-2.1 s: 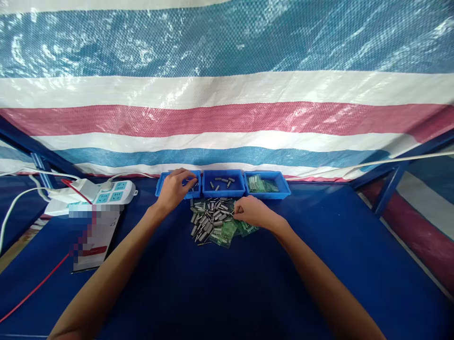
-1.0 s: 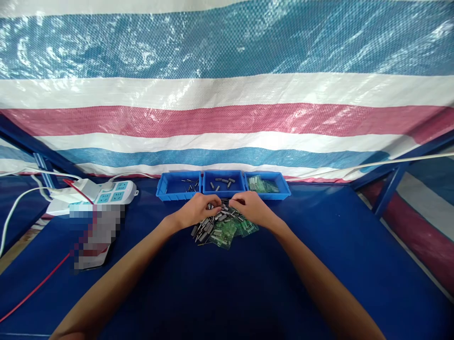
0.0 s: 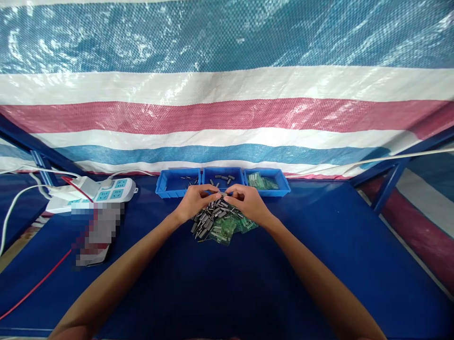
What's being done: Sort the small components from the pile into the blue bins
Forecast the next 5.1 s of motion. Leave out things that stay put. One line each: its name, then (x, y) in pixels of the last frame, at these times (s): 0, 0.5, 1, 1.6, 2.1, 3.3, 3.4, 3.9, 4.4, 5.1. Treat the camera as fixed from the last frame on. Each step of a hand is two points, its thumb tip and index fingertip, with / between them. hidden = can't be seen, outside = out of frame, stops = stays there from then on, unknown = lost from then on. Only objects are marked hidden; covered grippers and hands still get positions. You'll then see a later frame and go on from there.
tiny dark component with leads: (218, 193) (217, 192) (218, 193) (218, 193) (216, 188) (211, 184) stops
left hand: (221, 196)/(220, 194) (221, 197)/(221, 192) (221, 198)/(221, 192) (220, 198)/(220, 193) (215, 190)/(218, 185) (211, 185)/(211, 183) stops
right hand: (225, 197)/(226, 197) (225, 194)/(224, 202) (225, 198)/(224, 197) (229, 186)/(224, 208) (226, 194)/(221, 198) (225, 196)/(221, 191) (225, 196)/(222, 192) (230, 186)/(222, 194) (234, 181)/(228, 198) (224, 196)/(218, 195)

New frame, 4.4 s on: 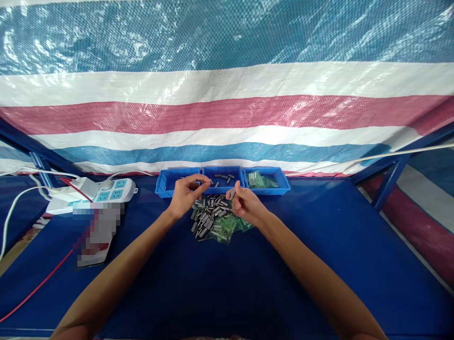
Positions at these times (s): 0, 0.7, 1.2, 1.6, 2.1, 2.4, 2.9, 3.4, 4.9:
black cylindrical capacitor: (231, 193) (223, 194) (224, 194) (222, 194) (222, 193) (219, 193) (220, 195) stops
tiny dark component with leads: (211, 183) (210, 184) (211, 184) (217, 193) hidden hidden hidden hidden hidden
left hand: (210, 184)/(210, 183) (210, 184)/(210, 182) (211, 185)/(211, 184) (218, 198)/(221, 191) (218, 194)/(221, 194) (216, 190)/(210, 203) (221, 198)/(222, 195) (221, 202)/(224, 192) (216, 200)/(222, 196)
right hand: (234, 180)/(227, 198) (224, 195)/(217, 195) (226, 191)/(229, 206) (222, 194)/(223, 203) (226, 188)/(230, 204) (219, 199)/(226, 204) (223, 195)/(230, 207) (220, 196)/(228, 208) (226, 190)/(232, 201)

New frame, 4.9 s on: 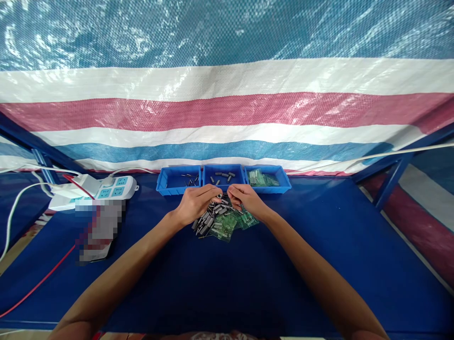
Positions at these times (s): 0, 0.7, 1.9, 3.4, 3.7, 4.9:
left hand: (216, 198)/(223, 194) (210, 192)/(222, 191) (216, 193)/(219, 189) (220, 193)/(211, 205) (220, 192)/(208, 204) (220, 193)/(207, 206)
right hand: (227, 187)/(233, 198) (227, 187)/(232, 199) (220, 200)/(226, 208) (221, 197)/(225, 206) (219, 199)/(228, 208) (216, 204)/(225, 202)

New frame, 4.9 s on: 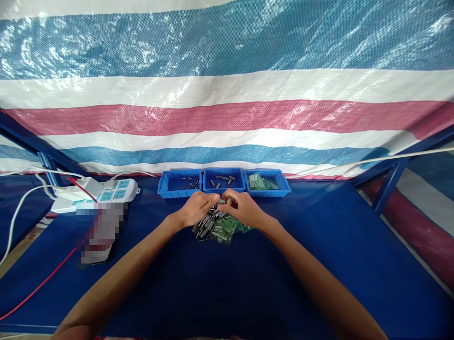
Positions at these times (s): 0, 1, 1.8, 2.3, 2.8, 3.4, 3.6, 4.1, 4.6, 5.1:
black cylindrical capacitor: (221, 199) (221, 195) (221, 197) (217, 181) stops
black cylindrical capacitor: hidden hidden hidden hidden hidden hidden (229, 212) (229, 209) (231, 202) (228, 193)
tiny dark component with leads: hidden hidden hidden hidden hidden hidden (215, 209) (217, 208) (216, 201) (216, 194)
left hand: (220, 196)/(207, 208) (219, 195)/(219, 196) (219, 201)/(224, 194) (217, 182)/(220, 179) (216, 202)/(215, 203) (217, 210)/(216, 211) (217, 210)/(215, 211) (220, 208)/(218, 211) (218, 201)/(218, 204) (217, 193)/(216, 197)
right hand: (217, 207)/(225, 205) (222, 199)/(228, 206) (224, 197)/(224, 204) (225, 196)/(225, 205) (231, 212)/(230, 213) (232, 217)/(231, 219) (234, 216)/(231, 220) (232, 213)/(232, 216) (232, 204)/(234, 208) (227, 194)/(227, 197)

